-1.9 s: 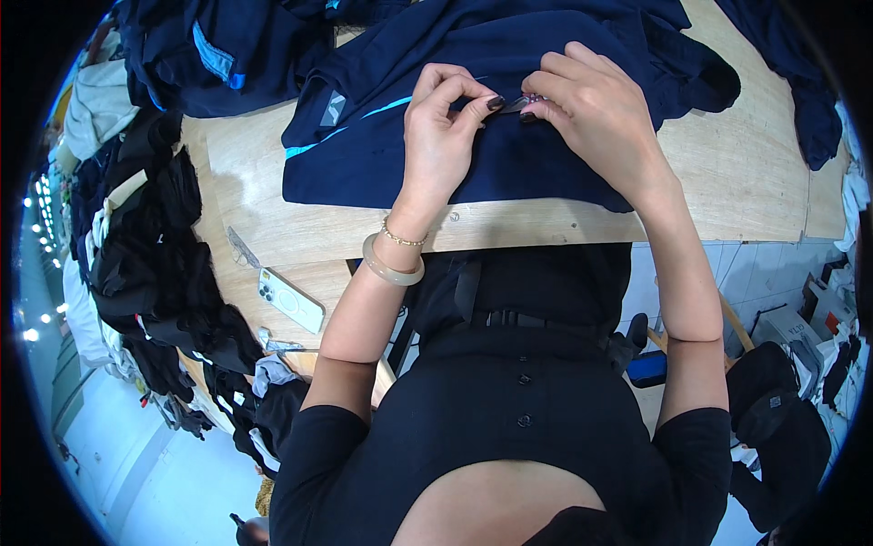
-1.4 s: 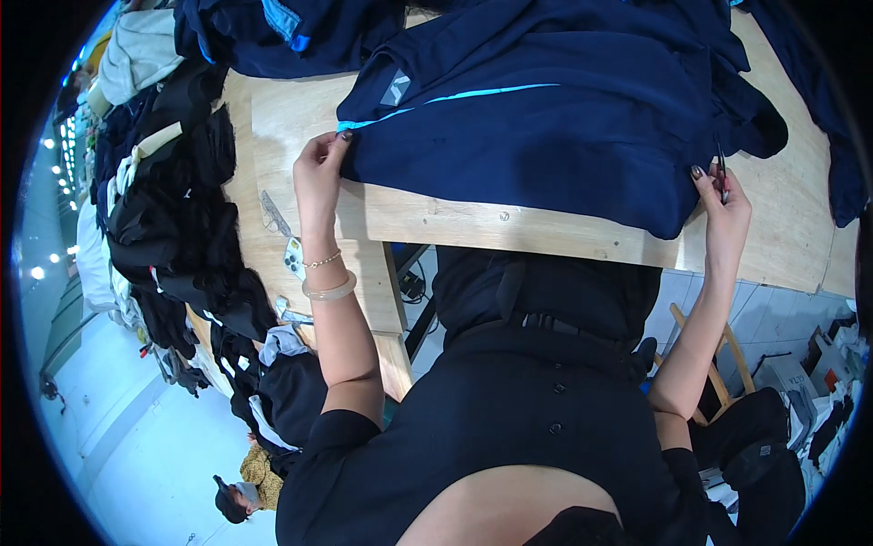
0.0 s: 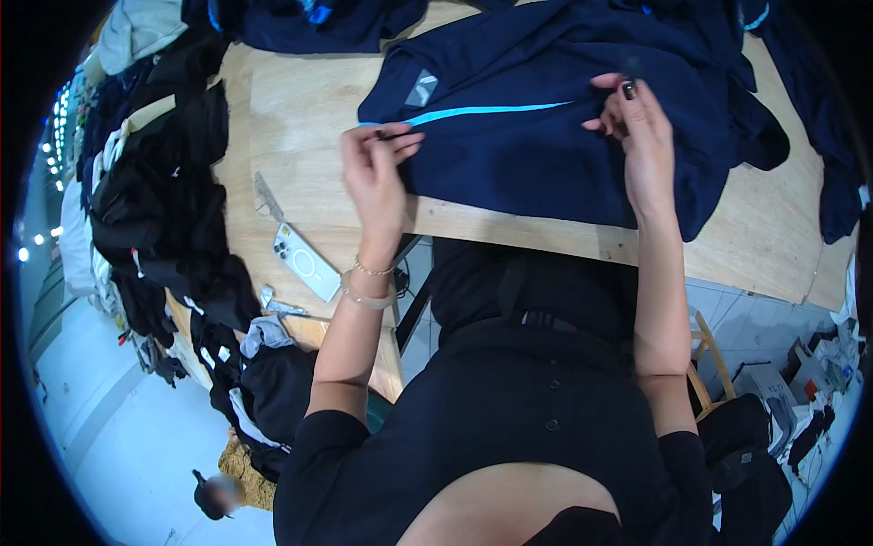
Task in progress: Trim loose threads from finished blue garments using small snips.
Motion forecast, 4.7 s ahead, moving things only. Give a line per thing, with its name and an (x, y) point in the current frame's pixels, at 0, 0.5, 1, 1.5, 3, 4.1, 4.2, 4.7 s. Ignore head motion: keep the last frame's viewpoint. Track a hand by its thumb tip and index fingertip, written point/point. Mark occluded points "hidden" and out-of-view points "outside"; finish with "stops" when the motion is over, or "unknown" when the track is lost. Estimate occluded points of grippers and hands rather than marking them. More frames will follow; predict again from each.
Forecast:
navy shorts with turquoise stripes: (559, 123) (579, 110) (575, 115) (558, 111) (717, 148) (660, 123) (658, 126) (657, 129)
red-handled thread snips: (628, 90) (655, 51) (653, 52) (668, 62) (850, 217) (772, 216) (763, 214) (758, 212)
left hand: (380, 134)/(390, 135) (584, 205)/(600, 152) (503, 141)/(485, 97) (366, 122)/(361, 122) (563, 79)/(549, 67) (529, 86)/(550, 89) (526, 96)/(547, 101) (571, 148)/(582, 143)
right hand: (627, 85)/(604, 84) (645, 45)/(622, 51) (644, 48)/(621, 54) (652, 62)/(639, 59) (835, 175)/(832, 173) (753, 216)/(752, 200) (746, 212)/(744, 196) (740, 211)/(735, 198)

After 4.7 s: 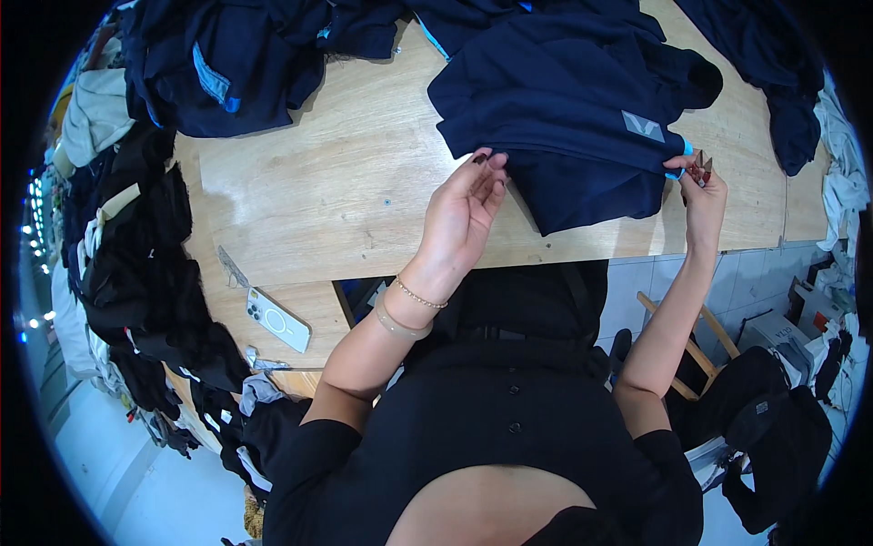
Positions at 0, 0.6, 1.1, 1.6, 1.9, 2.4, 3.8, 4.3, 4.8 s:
navy shorts with turquoise stripes: (566, 120) (568, 105) (570, 101) (568, 100) (566, 100) (564, 100) (588, 82) stops
red-handled thread snips: (700, 169) (563, 151) (619, 176) (597, 157) (588, 151) (629, 119) (605, 119) (614, 100) (628, 95)
left hand: (480, 164)/(491, 156) (484, 163)/(504, 158) (476, 131)/(485, 133) (470, 133)/(490, 122) (475, 129)/(499, 124) (466, 121)/(488, 115) (469, 105)/(497, 91) (475, 95)/(499, 89) (475, 99)/(499, 94)
right hand: (681, 175)/(671, 163) (567, 152)/(564, 135) (581, 173)/(580, 157) (594, 166)/(598, 156) (587, 162)/(592, 148) (617, 137)/(616, 117) (591, 135)/(619, 96) (618, 121)/(616, 79) (632, 108)/(629, 78)

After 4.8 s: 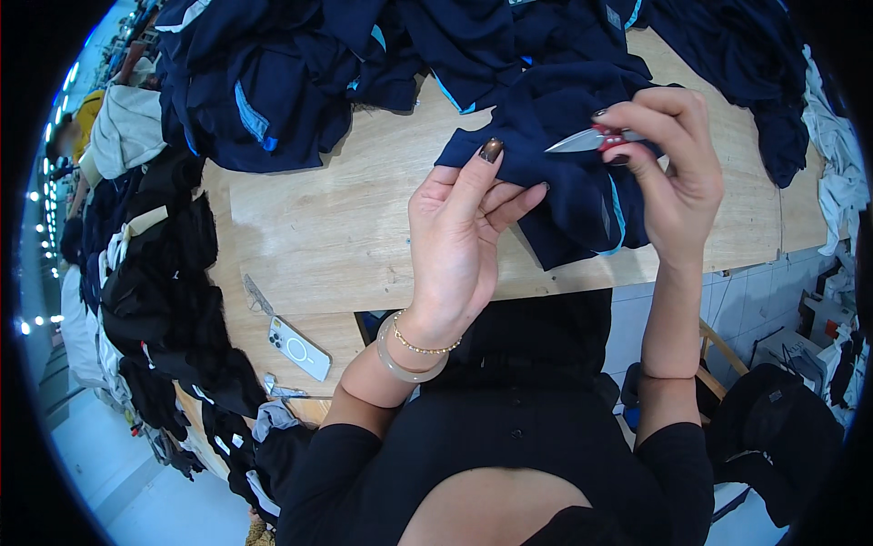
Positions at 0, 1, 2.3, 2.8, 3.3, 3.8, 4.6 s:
navy shorts with turquoise stripes: (570, 130) (560, 158) (567, 166) (557, 164) (575, 155) (582, 149) (583, 148)
red-handled thread snips: (606, 138) (619, 222) (689, 180) (670, 180) (667, 165) (619, 204) (618, 205)
left hand: (484, 151)/(503, 146) (405, 185)/(405, 169) (354, 163)/(365, 167) (419, 165)/(420, 146) (559, 197)/(569, 178) (544, 179)/(548, 165) (554, 188)/(561, 170)
right hand: (610, 148)/(605, 124) (614, 223)/(623, 202) (674, 178)/(663, 163) (647, 186)/(631, 154) (644, 167)/(618, 147) (602, 209)/(620, 196) (599, 210)/(618, 196)

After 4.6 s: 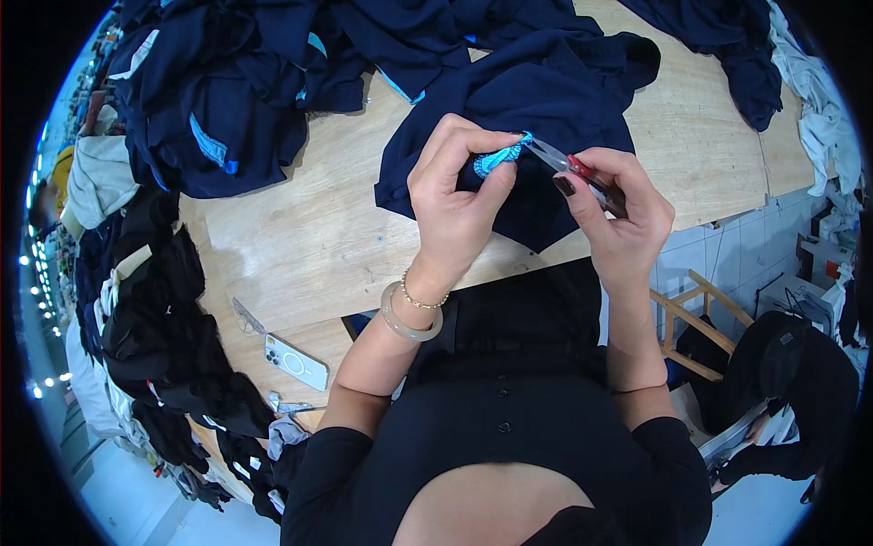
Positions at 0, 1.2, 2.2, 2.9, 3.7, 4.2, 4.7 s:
navy shorts with turquoise stripes: (532, 116) (522, 140) (520, 142) (519, 139) (520, 140) (509, 141) (499, 134)
red-handled thread snips: (577, 168) (630, 100) (544, 80) (547, 111) (527, 119) (652, 125) (573, 109)
left hand: (508, 162)/(512, 142) (387, 166)/(383, 152) (441, 136)/(436, 106) (433, 129)/(432, 103) (447, 127)/(442, 103) (339, 132)/(339, 117) (350, 132)/(352, 118)
right hand: (558, 177)/(576, 159) (620, 109)/(617, 105) (526, 102)/(523, 73) (534, 122)/(547, 102) (514, 130)/(531, 112) (627, 108)/(621, 131) (553, 98)/(548, 114)

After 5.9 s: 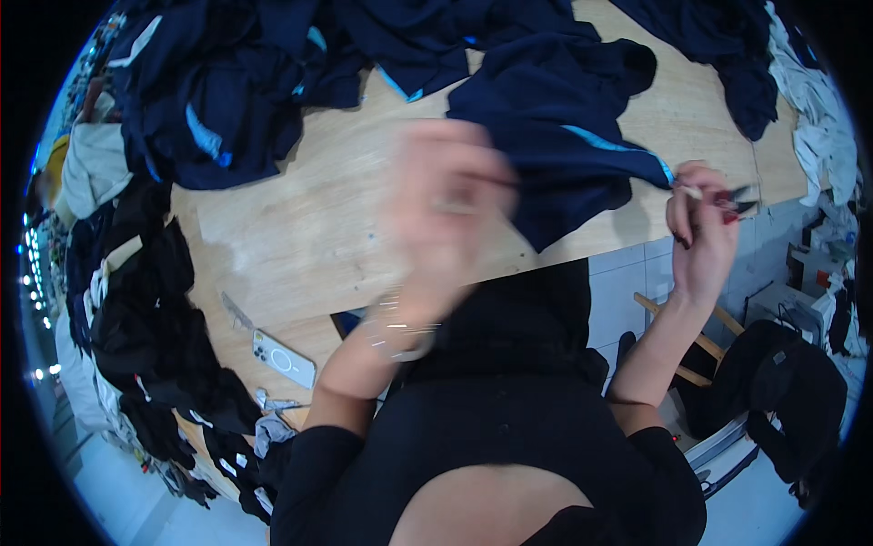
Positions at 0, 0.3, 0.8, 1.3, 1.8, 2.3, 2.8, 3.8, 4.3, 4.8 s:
navy shorts with turquoise stripes: (552, 136) (575, 146) (571, 161) (559, 153) (503, 139) outside (435, 78) (479, 157) (479, 155) (463, 155)
red-handled thread snips: (726, 203) (752, 226) (794, 270) (833, 330) (695, 145) hidden hidden (658, 169) (656, 186) (675, 181)
left hand: (474, 174)/(481, 167) (298, 176)/(300, 168) (312, 174)/(318, 168) (319, 207)/(312, 202) (266, 203)/(267, 187) unknown
right hand: (721, 201)/(695, 198) (820, 446)/(780, 460) (799, 412)/(760, 434) (805, 245)/(779, 256) (677, 141)/(675, 133) unknown

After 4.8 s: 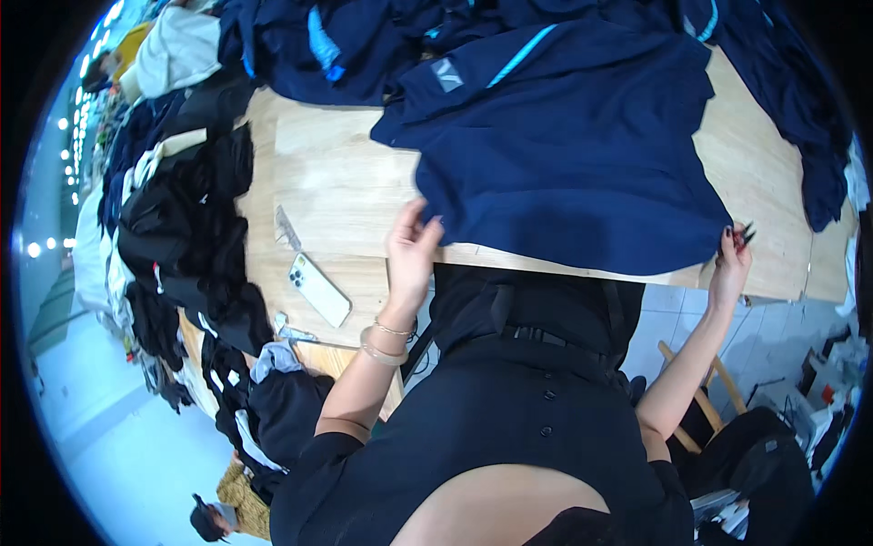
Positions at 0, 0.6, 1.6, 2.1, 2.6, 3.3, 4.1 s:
red-handled thread snips: (739, 242) (756, 235) (730, 125) (733, 131) (734, 141) (724, 168) (714, 151)
left hand: (440, 221)/(434, 198) (432, 208)/(438, 197) (380, 94)/(370, 83) (694, 167)/(690, 152) (678, 151)/(683, 149) (674, 133)/(678, 139) (656, 104)/(659, 109)
right hand: (726, 230)/(727, 223) (748, 219)/(747, 214) (709, 114)/(701, 113) (713, 117)/(706, 115) (720, 127)/(709, 121) (715, 167)/(721, 165) (709, 160)/(712, 162)

